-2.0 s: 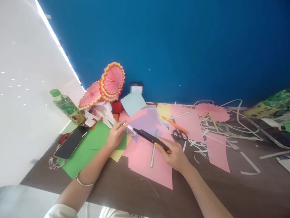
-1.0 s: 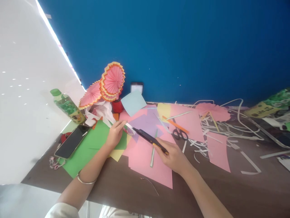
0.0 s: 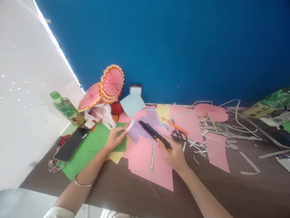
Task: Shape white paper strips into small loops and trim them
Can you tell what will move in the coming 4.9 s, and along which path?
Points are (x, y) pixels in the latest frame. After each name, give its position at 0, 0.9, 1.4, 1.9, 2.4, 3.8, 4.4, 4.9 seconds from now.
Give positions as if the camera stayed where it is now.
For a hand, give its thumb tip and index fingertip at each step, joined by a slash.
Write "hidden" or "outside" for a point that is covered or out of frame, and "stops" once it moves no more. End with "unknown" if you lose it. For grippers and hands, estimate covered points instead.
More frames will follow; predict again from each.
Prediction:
black and yellow utility knife: (155, 134) (152, 137) (158, 131) (187, 128) (191, 133) stops
white tape roll: (130, 127) (131, 130) (124, 123) (133, 130) (141, 136) stops
left hand: (128, 132)/(129, 131) (130, 134)/(131, 134) (125, 127)/(126, 126) (135, 137)/(137, 130) (143, 145)/(146, 135) (143, 144)/(144, 135) (144, 146)/(146, 137) (141, 146)/(145, 140)
right hand: (159, 141)/(157, 139) (156, 143)/(155, 141) (164, 138)/(162, 133) (186, 135)/(186, 127) (150, 146)/(144, 143) (151, 145)/(147, 143) (148, 147)/(145, 145) (156, 144)/(153, 142)

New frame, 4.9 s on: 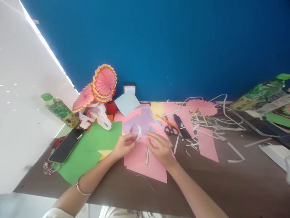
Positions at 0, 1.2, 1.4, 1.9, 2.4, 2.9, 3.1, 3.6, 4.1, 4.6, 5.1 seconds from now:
white tape roll: (135, 132) (131, 130) (131, 130) (129, 130) (127, 128) (127, 130) (127, 129) (123, 124) (117, 127) stops
short white tape strip: hidden hidden hidden (137, 139) (137, 137) (136, 138) (136, 138) (146, 131) (143, 136) (138, 138) (145, 134)
left hand: (136, 143)/(139, 136) (134, 141)/(138, 137) (134, 140)/(137, 134) (132, 133)/(136, 134) (131, 132)/(134, 131) (130, 132)/(134, 132) (131, 132)/(135, 133) (126, 128)/(129, 129) (125, 132)/(126, 129) (132, 136)/(133, 137) (123, 128)/(122, 127)
right hand: (149, 139)/(146, 137) (147, 142)/(142, 142) (147, 143)/(143, 142) (144, 146)/(139, 144) (141, 140)/(141, 140) (140, 142)/(140, 146) (139, 142)/(140, 146) (148, 136)/(149, 138) (145, 139)/(145, 142) (142, 143)/(143, 145) (148, 138)/(148, 142)

